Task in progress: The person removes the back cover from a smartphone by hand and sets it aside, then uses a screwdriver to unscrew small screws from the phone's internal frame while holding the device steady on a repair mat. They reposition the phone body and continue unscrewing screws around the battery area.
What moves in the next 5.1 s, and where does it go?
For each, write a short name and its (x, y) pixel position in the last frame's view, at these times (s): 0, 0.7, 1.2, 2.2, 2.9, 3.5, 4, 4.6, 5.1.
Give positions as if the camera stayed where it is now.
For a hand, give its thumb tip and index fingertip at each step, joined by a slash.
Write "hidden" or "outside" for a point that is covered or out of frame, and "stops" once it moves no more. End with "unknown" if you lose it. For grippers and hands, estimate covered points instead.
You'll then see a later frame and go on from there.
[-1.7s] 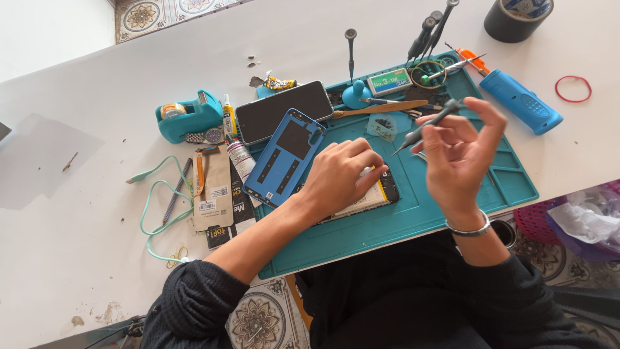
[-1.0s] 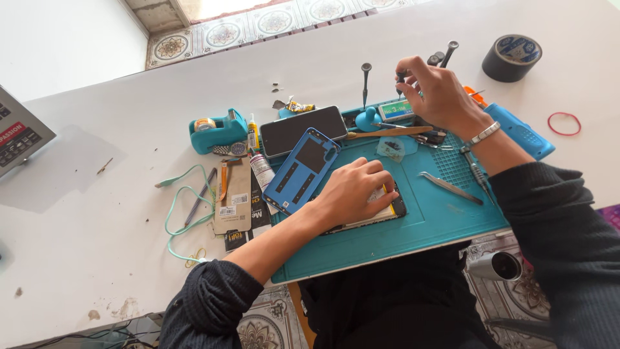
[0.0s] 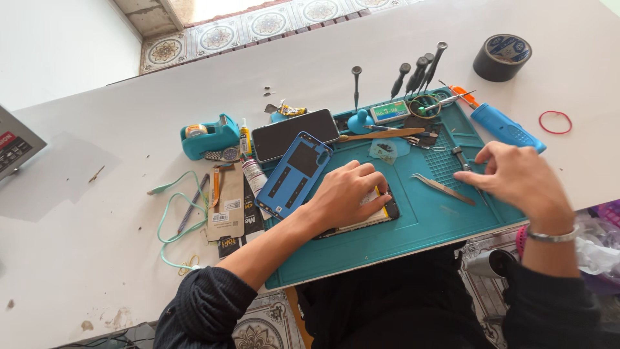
dark precision screwdriver with ribbed grip: (462, 160) (396, 160) (392, 161) (397, 155) (395, 156) (397, 158) (401, 156) (402, 159) (410, 154)
left hand: (388, 199)/(380, 194) (395, 213)/(372, 169) (393, 211)/(373, 166) (396, 209)/(376, 163) (397, 207)/(388, 160) (379, 173)/(387, 169) (379, 169)/(379, 141) (382, 185)/(379, 165) (371, 176)/(370, 171)
right hand: (460, 177)/(483, 163) (397, 171)/(409, 142) (394, 170)/(409, 142) (394, 168)/(403, 141) (393, 169)/(401, 144) (402, 162)/(406, 144) (404, 160)/(410, 148) (411, 160)/(419, 148) (418, 150)/(426, 140)

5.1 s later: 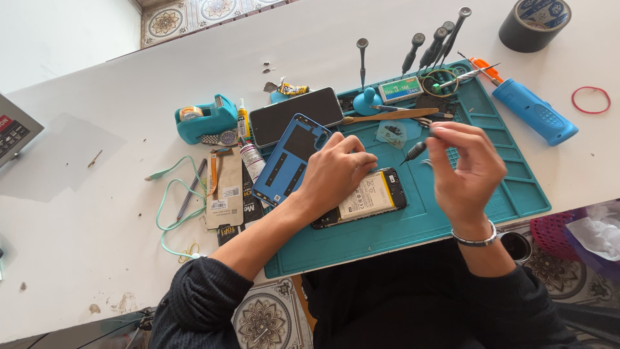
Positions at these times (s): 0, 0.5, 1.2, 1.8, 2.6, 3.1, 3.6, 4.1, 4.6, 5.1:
dark precision screwdriver with ribbed grip: (417, 150) (409, 150) (397, 160) (390, 166) (393, 165) (396, 160) (394, 164) (397, 162) (398, 162) (425, 149)
left hand: (375, 166)/(374, 160) (377, 158)/(372, 160) (386, 178)/(374, 152) (370, 165)/(380, 174) (384, 168)/(393, 142) (392, 170)/(399, 160) (403, 177)/(383, 167) (385, 160)/(381, 155) (385, 160)/(378, 155) (376, 169)/(376, 165)
right hand: (428, 140)/(438, 129) (402, 158)/(426, 128) (386, 168)/(404, 148) (393, 162)/(399, 160) (398, 158)/(402, 153) (403, 152)/(407, 150) (398, 157)/(402, 152) (405, 155)/(410, 150) (407, 159)/(415, 152) (438, 140)/(449, 140)

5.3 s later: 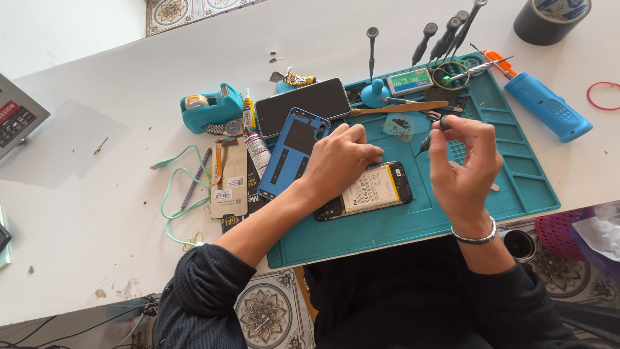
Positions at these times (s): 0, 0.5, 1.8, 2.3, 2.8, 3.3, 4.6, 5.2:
dark precision screwdriver with ribbed grip: (431, 138) (418, 156) (411, 164) (411, 164) (409, 164) (417, 161) (435, 151) (437, 146)
left hand: (377, 159)/(381, 155) (381, 155)/(377, 151) (389, 146)/(388, 149) (394, 148)/(399, 164) (391, 150)/(399, 158) (399, 170)/(401, 157) (379, 147)/(362, 156) (377, 145)/(356, 166)
right hand: (435, 132)/(449, 122) (415, 155)/(439, 137) (407, 174)/(418, 155) (413, 159)/(423, 155) (411, 158)/(422, 157) (427, 153)/(442, 152) (426, 160)/(454, 133) (428, 153)/(460, 124)

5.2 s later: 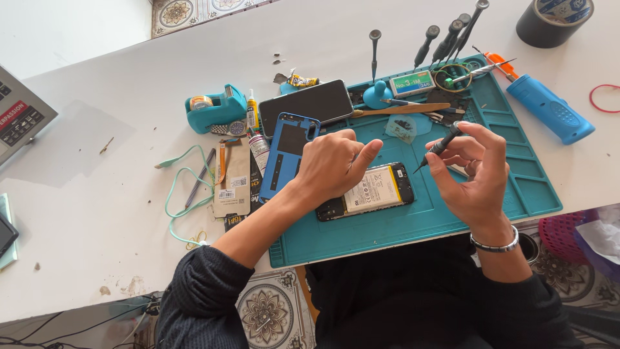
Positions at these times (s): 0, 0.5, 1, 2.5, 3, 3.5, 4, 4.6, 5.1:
dark precision screwdriver with ribbed grip: (438, 147) (432, 151) (431, 156) (419, 160) (419, 163) (418, 164) (429, 161) (436, 161) (425, 166)
left hand: (379, 145)/(358, 167) (380, 154)/(357, 179) (383, 151)/(383, 154) (388, 156)/(391, 159) (389, 151)/(404, 161) (397, 167)/(401, 173) (395, 173)/(381, 171) (382, 160)/(381, 156) (382, 161)/(380, 155)
right hand: (430, 154)/(461, 125) (424, 158)/(453, 126) (427, 163)/(452, 133) (412, 172)/(432, 148) (423, 163)/(438, 151) (425, 162)/(434, 156) (447, 155)/(463, 151) (448, 145)/(459, 139) (431, 158)/(453, 148)

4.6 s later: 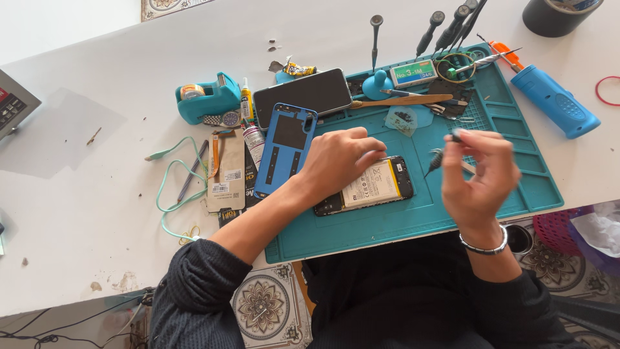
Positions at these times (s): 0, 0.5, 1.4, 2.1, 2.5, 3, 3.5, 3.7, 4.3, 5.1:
dark precision screwdriver with ribbed grip: (439, 157) (428, 162) (426, 163) (436, 163) (441, 161) (448, 145) (436, 159) (426, 160) (418, 167) (422, 172)
left hand: (383, 155)/(381, 151) (383, 156)/(380, 150) (400, 168)/(416, 157) (391, 150)/(386, 160) (406, 188)/(407, 179) (384, 153)/(381, 147) (389, 149)/(384, 146) (387, 142)/(385, 132) (381, 141)/(371, 147) (404, 162)/(396, 165)
right hand: (452, 140)/(465, 135) (434, 154)/(459, 145) (427, 168)/(441, 157) (454, 152)/(469, 148) (470, 149)/(482, 149) (444, 138)/(469, 126) (425, 163)/(460, 141) (415, 169)/(443, 148) (403, 175)/(429, 156) (426, 174)/(442, 166)

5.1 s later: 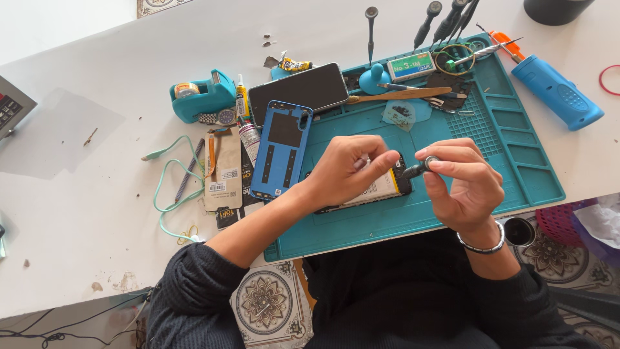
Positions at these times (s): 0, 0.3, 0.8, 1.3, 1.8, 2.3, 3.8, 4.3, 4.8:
dark precision screwdriver with ribbed grip: (417, 170) (418, 170) (436, 158) (434, 151) (426, 164) (422, 171) (436, 172) (443, 160) (450, 147)
left hand: (399, 159)/(391, 162) (402, 170)/(376, 180) (396, 177)/(392, 172) (378, 152)/(377, 146) (377, 152)/(375, 146) (377, 151)/(373, 147) (402, 194)/(405, 177) (377, 150)/(379, 145) (386, 186)/(370, 149)
right hand: (421, 172)/(437, 162) (425, 169)/(444, 163) (465, 150)/(483, 150) (428, 149)/(451, 133) (419, 166)/(439, 152) (404, 178)/(432, 161) (446, 167)/(467, 167) (454, 142)/(471, 141) (439, 147)/(455, 131)

